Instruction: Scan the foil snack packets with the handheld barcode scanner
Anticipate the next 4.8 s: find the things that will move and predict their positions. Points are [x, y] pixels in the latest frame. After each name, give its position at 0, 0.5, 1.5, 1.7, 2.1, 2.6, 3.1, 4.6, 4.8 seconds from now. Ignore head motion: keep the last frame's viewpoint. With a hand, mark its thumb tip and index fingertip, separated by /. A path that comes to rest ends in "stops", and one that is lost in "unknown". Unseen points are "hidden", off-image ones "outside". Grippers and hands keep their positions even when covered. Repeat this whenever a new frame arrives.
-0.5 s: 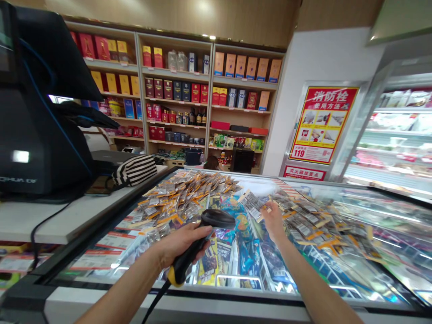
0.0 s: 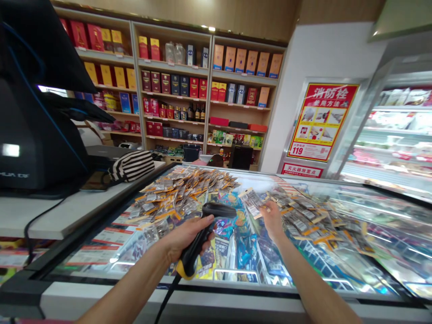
black and yellow barcode scanner: [203, 234] [170, 224] [131, 227] [137, 230] [166, 229] [183, 235] [206, 240] [223, 232] [223, 233]
foil snack packet with orange edges: hidden hidden [179, 212] [190, 213] [235, 230] [252, 207] [267, 213] [269, 209] [269, 209]
left hand: [215, 216]/[213, 230] [181, 209]/[182, 223] [143, 209]/[152, 215] [150, 210]/[156, 221] [178, 212]/[180, 224] [197, 221]/[197, 233] [221, 229]/[217, 243] [233, 212]/[236, 226] [233, 212]/[236, 227]

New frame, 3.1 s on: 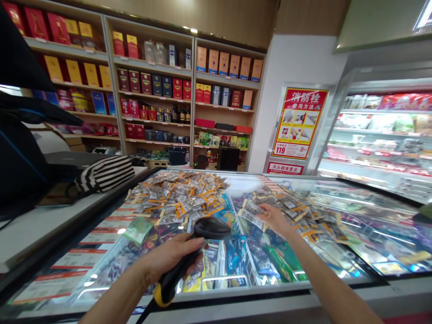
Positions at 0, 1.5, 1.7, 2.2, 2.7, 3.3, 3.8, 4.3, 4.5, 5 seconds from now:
black and yellow barcode scanner: [190, 251] [208, 241] [208, 241] [181, 237] [159, 245] [193, 243] [199, 239] [180, 241] [159, 238] [142, 244]
foil snack packet with orange edges: hidden hidden hidden hidden [205, 211] [242, 206] [243, 206] [285, 193] hidden hidden
left hand: [206, 237]/[202, 253] [217, 217]/[221, 232] [217, 218]/[222, 233] [193, 219]/[194, 235] [173, 225]/[173, 241] [203, 221]/[204, 237] [209, 217]/[211, 233] [190, 219]/[194, 234] [170, 218]/[175, 230] [155, 220]/[163, 230]
right hand: [258, 216]/[256, 211] [260, 217]/[260, 214] [260, 215]/[260, 214] [290, 191]/[295, 187] [208, 210]/[212, 201] [250, 211]/[248, 207] [251, 212]/[247, 208] [292, 191]/[291, 186] [261, 193]/[261, 190] [214, 203]/[212, 203]

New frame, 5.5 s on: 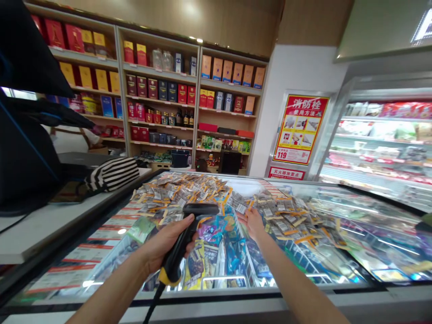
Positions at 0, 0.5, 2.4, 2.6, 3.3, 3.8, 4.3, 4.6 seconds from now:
black and yellow barcode scanner: [185, 237] [194, 240] [160, 238] [156, 241] [185, 247] [180, 242] [164, 238] [155, 242]
foil snack packet with orange edges: hidden hidden hidden [209, 208] [239, 208] [250, 203] hidden hidden
left hand: [195, 217]/[198, 232] [208, 224]/[206, 242] [174, 221]/[173, 236] [172, 223]/[169, 238] [199, 231]/[197, 245] [194, 227]/[191, 239] [178, 222]/[178, 237] [170, 225]/[168, 239]
right hand: [244, 209]/[246, 209] [253, 215]/[255, 214] unknown

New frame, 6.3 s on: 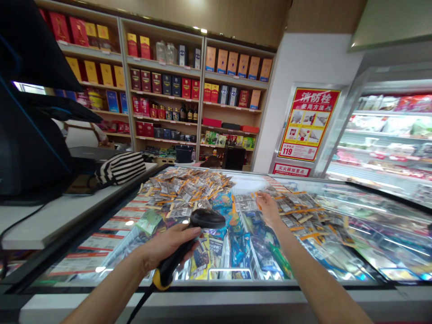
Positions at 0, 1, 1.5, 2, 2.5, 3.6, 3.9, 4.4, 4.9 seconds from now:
black and yellow barcode scanner: [187, 241] [192, 234] [195, 229] [170, 230] [140, 238] [184, 236] [183, 237] [187, 233] [189, 230]
foil snack packet with orange edges: hidden hidden hidden hidden [205, 209] [246, 204] stops
left hand: [200, 228]/[196, 243] [204, 228]/[198, 238] [207, 226]/[201, 236] [183, 216]/[180, 231] [155, 222]/[155, 237] [197, 227]/[192, 241] [197, 229]/[191, 240] stops
right hand: [256, 197]/[258, 195] [263, 198]/[265, 196] [263, 199]/[265, 196] [306, 187]/[307, 184] [204, 208]/[212, 212] [253, 201]/[253, 196] [254, 200]/[254, 194] stops

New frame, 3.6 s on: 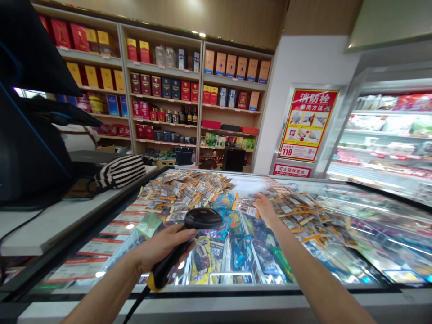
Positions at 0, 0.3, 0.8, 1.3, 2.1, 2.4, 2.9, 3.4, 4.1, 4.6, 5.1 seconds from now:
black and yellow barcode scanner: [184, 240] [183, 241] [186, 237] [189, 234] [132, 239] [121, 243] [152, 244] [179, 238] [208, 213] [209, 213] [212, 219]
foil snack packet with orange edges: hidden hidden hidden hidden [182, 215] [179, 216] [222, 203] [236, 202] [251, 186] [248, 189] [251, 192]
left hand: [197, 231]/[192, 246] [197, 233]/[191, 244] [199, 232]/[193, 241] [200, 232]/[194, 242] [147, 226]/[145, 240] [136, 229]/[138, 242] [167, 232]/[165, 245] [193, 229]/[187, 244] [215, 207]/[213, 215] [216, 210]/[215, 219] [219, 216]/[217, 225]
right hand: [253, 203]/[253, 198] [255, 202]/[255, 196] [255, 202]/[253, 195] [255, 201]/[252, 194] [250, 192]/[249, 191] [187, 212]/[196, 215] [235, 203]/[236, 203] [247, 203]/[248, 202] [262, 192]/[264, 191] [259, 194]/[261, 193] [263, 193]/[262, 191]

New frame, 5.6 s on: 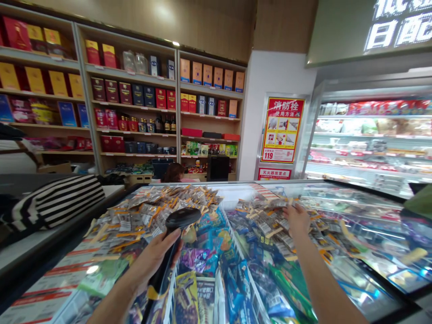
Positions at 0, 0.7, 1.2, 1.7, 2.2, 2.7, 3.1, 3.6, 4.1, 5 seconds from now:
black and yellow barcode scanner: [169, 247] [168, 243] [156, 245] [160, 246] [183, 262] [179, 265] [183, 263] [187, 266] [186, 265] [182, 258]
foil snack packet with orange edges: hidden hidden [197, 219] [194, 228] [246, 207] [235, 214] stops
left hand: [184, 229]/[181, 243] [181, 228]/[180, 244] [172, 226]/[169, 243] [174, 228]/[172, 245] [195, 246]/[191, 264] [194, 244]/[192, 264] [197, 252]/[192, 268] [201, 261]/[195, 275] [200, 260]/[194, 273] [195, 245]/[190, 262]
right hand: [290, 204]/[293, 202] [245, 213]/[247, 209] [204, 213]/[208, 221] [203, 222]/[205, 224] [242, 211]/[245, 210] [235, 213]/[235, 215] [236, 213]/[235, 216] [236, 212]/[235, 220] [235, 211]/[235, 220] [242, 208]/[241, 211]

